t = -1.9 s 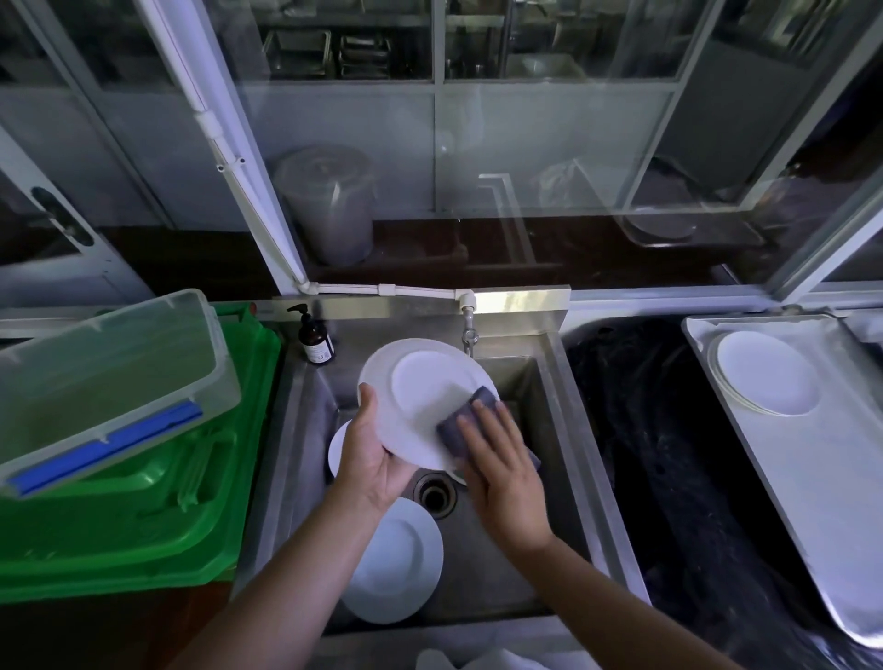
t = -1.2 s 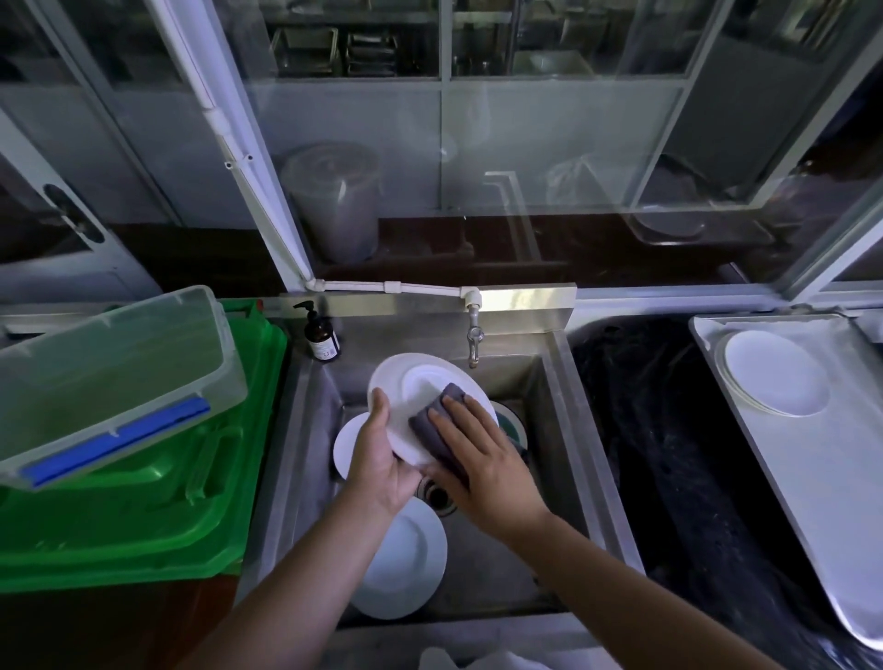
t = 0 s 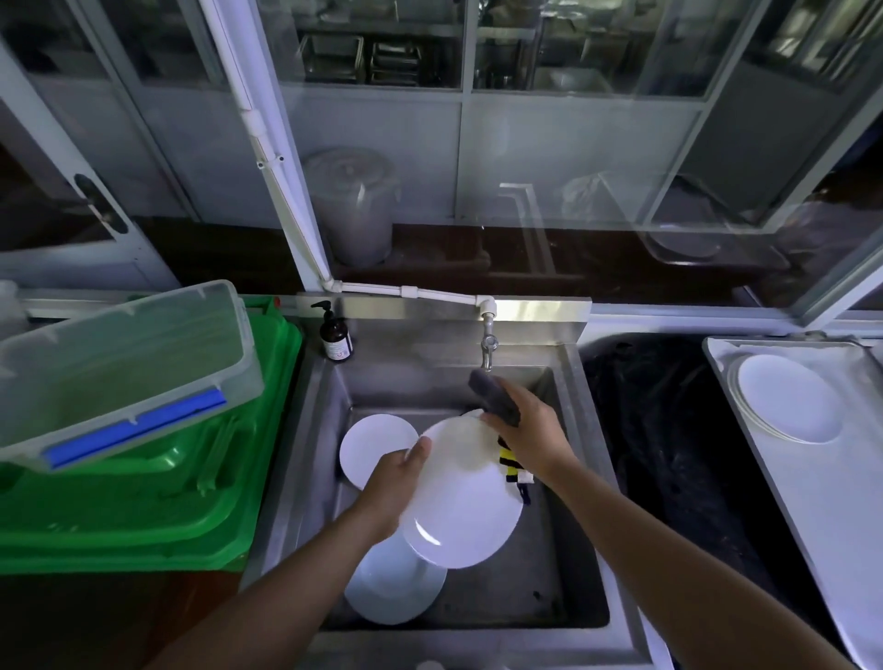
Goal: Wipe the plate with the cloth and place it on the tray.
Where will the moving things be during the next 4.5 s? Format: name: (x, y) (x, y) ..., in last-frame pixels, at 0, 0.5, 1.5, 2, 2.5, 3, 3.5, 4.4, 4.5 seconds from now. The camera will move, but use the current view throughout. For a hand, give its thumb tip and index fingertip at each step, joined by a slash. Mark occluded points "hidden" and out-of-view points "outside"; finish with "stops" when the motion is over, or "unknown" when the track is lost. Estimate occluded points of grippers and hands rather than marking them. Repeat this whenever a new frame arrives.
small white plate: (459, 490) (457, 461) (673, 458) (733, 457) (773, 442) (752, 410) (742, 406) (759, 391) (759, 391)
dark gray cloth: (494, 397) (451, 472) (740, 461) (820, 465) (880, 458) (865, 438) (862, 456) (849, 460) (819, 470)
left hand: (425, 432)/(438, 462) (408, 414)/(424, 444) (680, 435)/(701, 449) (744, 457)/(743, 444) (810, 446)/(800, 425) (791, 417)/(775, 401) (787, 414)/(772, 408) (854, 440)/(837, 467) (821, 456)/(809, 462)
right hand: (486, 414)/(485, 381) (450, 504)/(432, 470) (779, 523)/(738, 482) (854, 538)/(811, 480) outside/(869, 448) outside/(867, 435) outside/(865, 454) outside/(853, 457) (847, 510)/(820, 465)

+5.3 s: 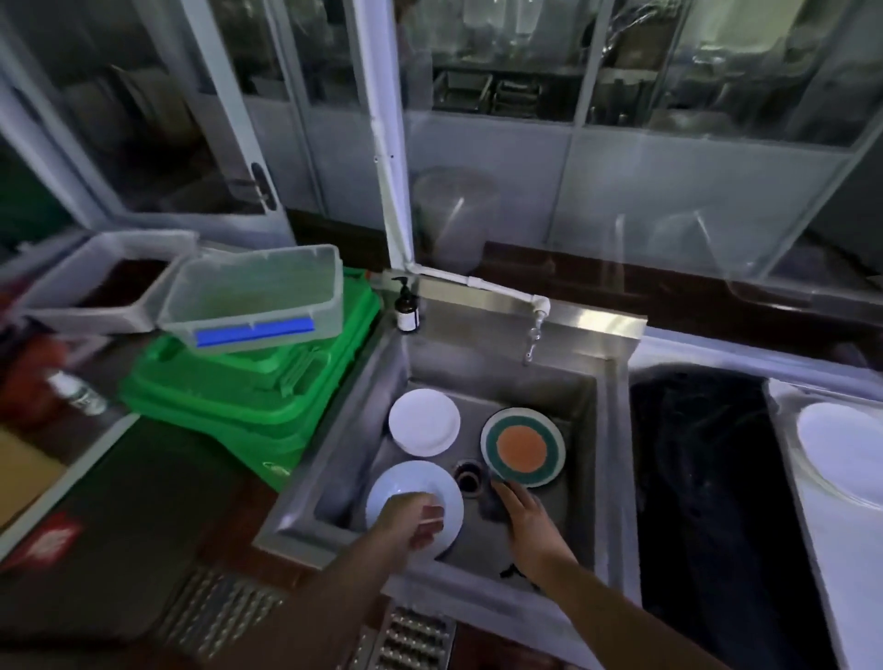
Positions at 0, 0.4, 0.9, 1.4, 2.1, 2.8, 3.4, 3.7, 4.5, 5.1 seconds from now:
dark gray cloth: (494, 500) (489, 473) (482, 459) (467, 467) (467, 464) (472, 464) (502, 433) (500, 435) (477, 372) (466, 384)
small white plate: (424, 421) (424, 421) (424, 421) (424, 421) (424, 421) (427, 411) (469, 429) (496, 443) (471, 422) (464, 424)
left hand: (436, 501)/(444, 508) (424, 475)/(430, 484) (400, 457)/(403, 458) (397, 461)/(403, 446) (429, 417)/(431, 388) (430, 396)/(432, 385) (451, 395)/(457, 403) (450, 403)/(478, 424) (436, 381)/(458, 392) (428, 376)/(454, 392)
right hand: (509, 523)/(496, 476) (502, 492)/(491, 460) (495, 478)/(485, 449) (476, 484)/(473, 459) (472, 480)/(471, 455) (477, 483)/(478, 454) (508, 461)/(506, 426) (483, 468)/(478, 435) (464, 401)/(469, 365) (453, 405)/(459, 369)

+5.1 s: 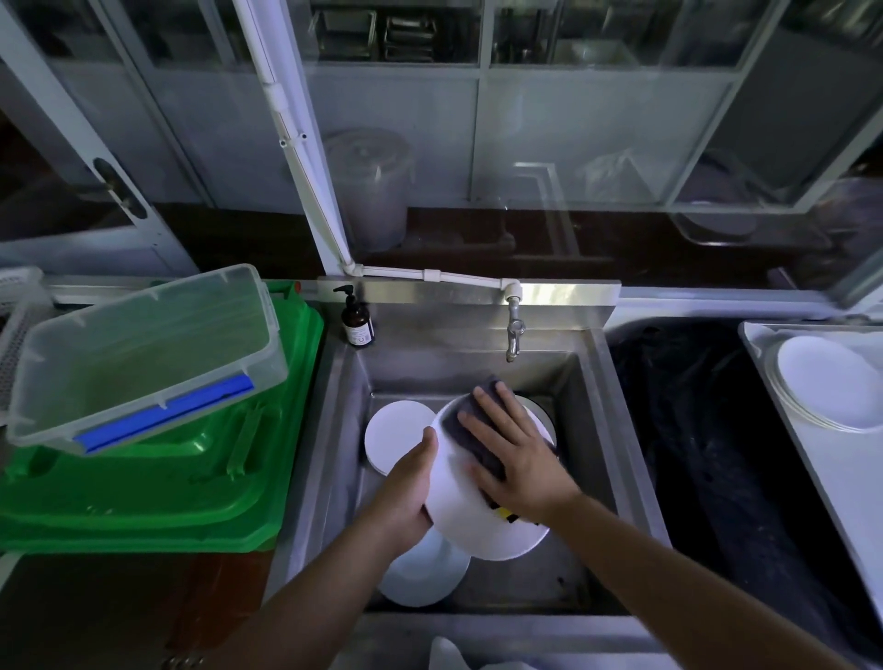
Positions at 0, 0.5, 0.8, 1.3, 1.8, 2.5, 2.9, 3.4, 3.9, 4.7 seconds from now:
dark gray cloth: (479, 426) (504, 400) (484, 403) (519, 404) (501, 404) (502, 391) (523, 395) (486, 409) (473, 446) (477, 464)
small white plate: (488, 477) (498, 456) (490, 454) (496, 458) (488, 448) (495, 448) (491, 431) (492, 426) (493, 414) (478, 414)
left hand: (431, 428)/(463, 435) (449, 421)/(474, 424) (439, 420)/(465, 422) (445, 416)/(478, 423) (439, 408)/(471, 419) (436, 406)/(474, 415) (438, 400)/(471, 404) (433, 400)/(470, 405) (429, 390)/(476, 402) (420, 379)/(452, 396)
right hand: (469, 456)/(466, 409) (494, 404)/(504, 372) (476, 415)/(479, 380) (505, 407)/(515, 375) (498, 418)/(497, 381) (503, 408)/(500, 370) (509, 405)/(519, 368) (467, 440)/(475, 399) (471, 478)/(461, 441) (485, 500)/(472, 460)

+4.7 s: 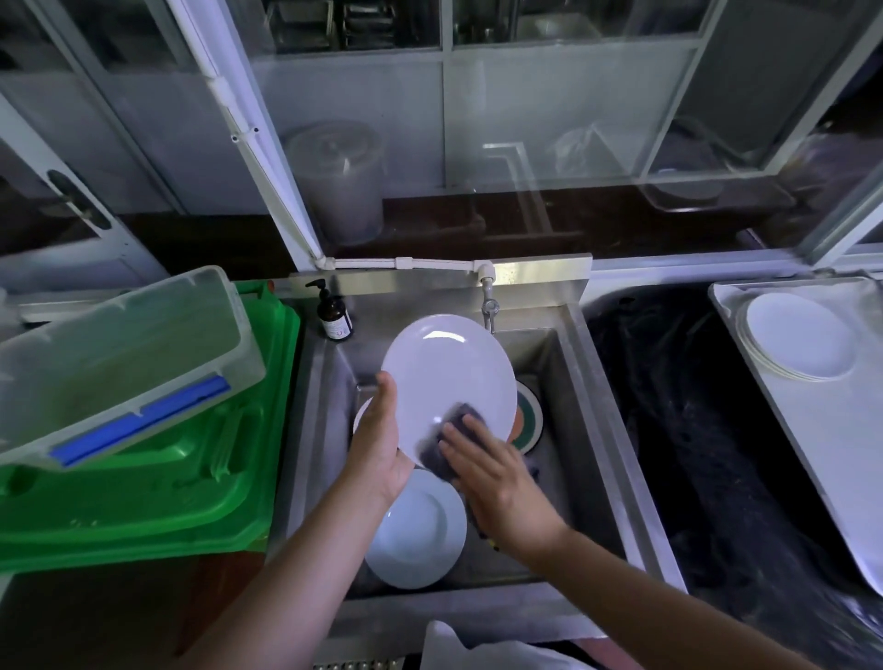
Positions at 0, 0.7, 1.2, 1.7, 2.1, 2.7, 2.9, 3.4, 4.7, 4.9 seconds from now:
dark gray cloth: (453, 442) (432, 458) (434, 457) (440, 437) (457, 442) (498, 391) (479, 439) (466, 379) (447, 421) (486, 410)
small white plate: (448, 392) (472, 443) (462, 444) (458, 437) (461, 436) (446, 432) (439, 421) (473, 440) (456, 365) (451, 369)
left hand: (386, 362)/(424, 378) (401, 384)/(443, 430) (398, 377)/(433, 414) (395, 376)/(425, 405) (391, 386)/(432, 408) (381, 388)/(411, 397) (371, 381)/(402, 393) (416, 397)/(443, 411) (390, 345)/(422, 352) (387, 351)/(415, 355)
right hand: (463, 476)/(447, 438) (441, 483)/(414, 467) (443, 479)/(414, 459) (453, 461)/(423, 438) (459, 465)/(433, 441) (491, 416)/(475, 386) (477, 470)/(459, 437) (457, 390)/(463, 357) (447, 458)/(437, 423) (487, 437)/(472, 410)

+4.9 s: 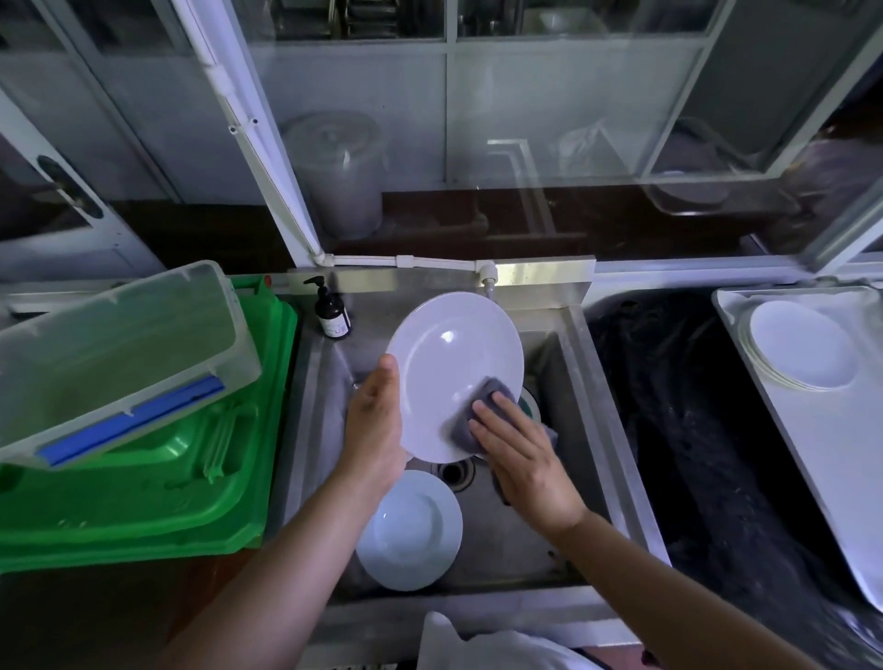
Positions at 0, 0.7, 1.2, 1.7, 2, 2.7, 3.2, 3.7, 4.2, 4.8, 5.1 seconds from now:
dark gray cloth: (488, 419) (439, 427) (472, 455) (490, 456) (481, 449) (457, 417) (461, 459) (491, 398) (474, 390) (468, 383) (490, 379)
small white plate: (454, 377) (447, 398) (436, 435) (467, 456) (470, 456) (473, 481) (445, 432) (454, 443) (456, 458) (458, 440) (452, 428)
left hand: (389, 357)/(417, 362) (393, 359)/(420, 379) (386, 403)/(410, 418) (458, 502)/(456, 441) (470, 484)/(488, 458) (427, 410)/(485, 425) (399, 403)/(451, 419) (405, 409)/(453, 412) (407, 420)/(451, 424) (416, 406)/(459, 411) (406, 397)/(453, 399)
right hand: (489, 446)/(474, 418) (439, 451)/(432, 420) (468, 480)/(464, 450) (498, 471)/(491, 447) (490, 457)/(482, 434) (460, 425)/(448, 405) (444, 503)/(432, 474) (492, 399)/(490, 384) (468, 385)/(468, 359) (462, 390)/(464, 366) (494, 379)/(496, 346)

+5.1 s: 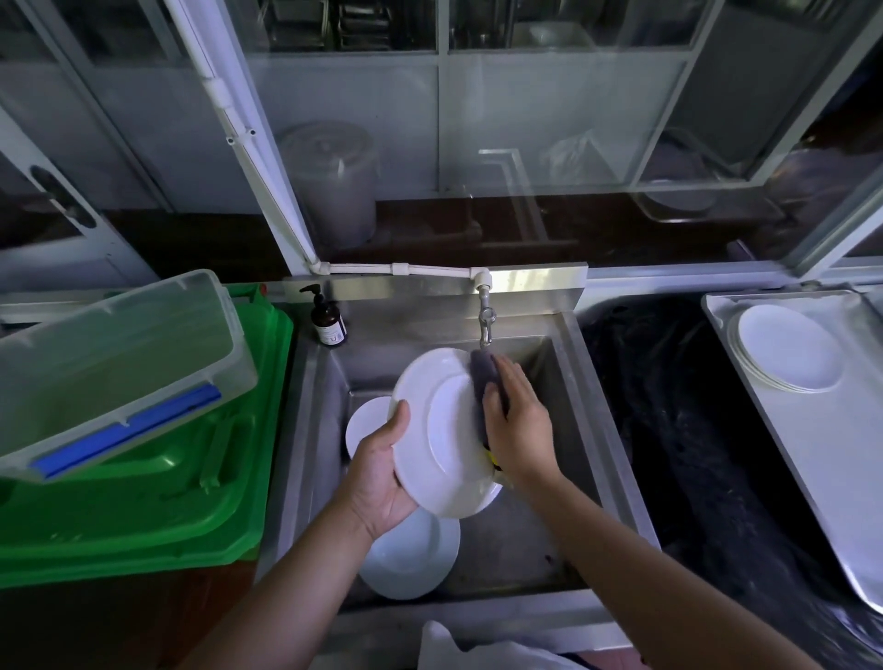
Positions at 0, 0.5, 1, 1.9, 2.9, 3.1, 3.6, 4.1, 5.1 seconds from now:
dark gray cloth: (487, 384) (483, 405) (508, 396) (478, 399) (480, 435) (427, 457) (474, 372) (424, 441) (465, 389)
small white plate: (451, 432) (439, 421) (440, 416) (460, 460) (430, 429) (440, 427) (463, 467) (411, 424) (459, 471)
left hand: (404, 403)/(451, 404) (390, 394)/(439, 397) (389, 391)/(432, 390) (424, 423)/(466, 424) (376, 403)/(434, 398) (380, 401)/(446, 414) (422, 421)/(464, 424) (351, 398)/(411, 399) (422, 431)/(439, 447)
right hand: (491, 384)/(492, 351) (475, 420)/(481, 384) (508, 397)/(508, 369) (471, 401)/(479, 364) (480, 434)/(479, 408) (407, 478)/(411, 441) (473, 363)/(469, 347) (404, 494)/(418, 423) (458, 411)/(455, 366)

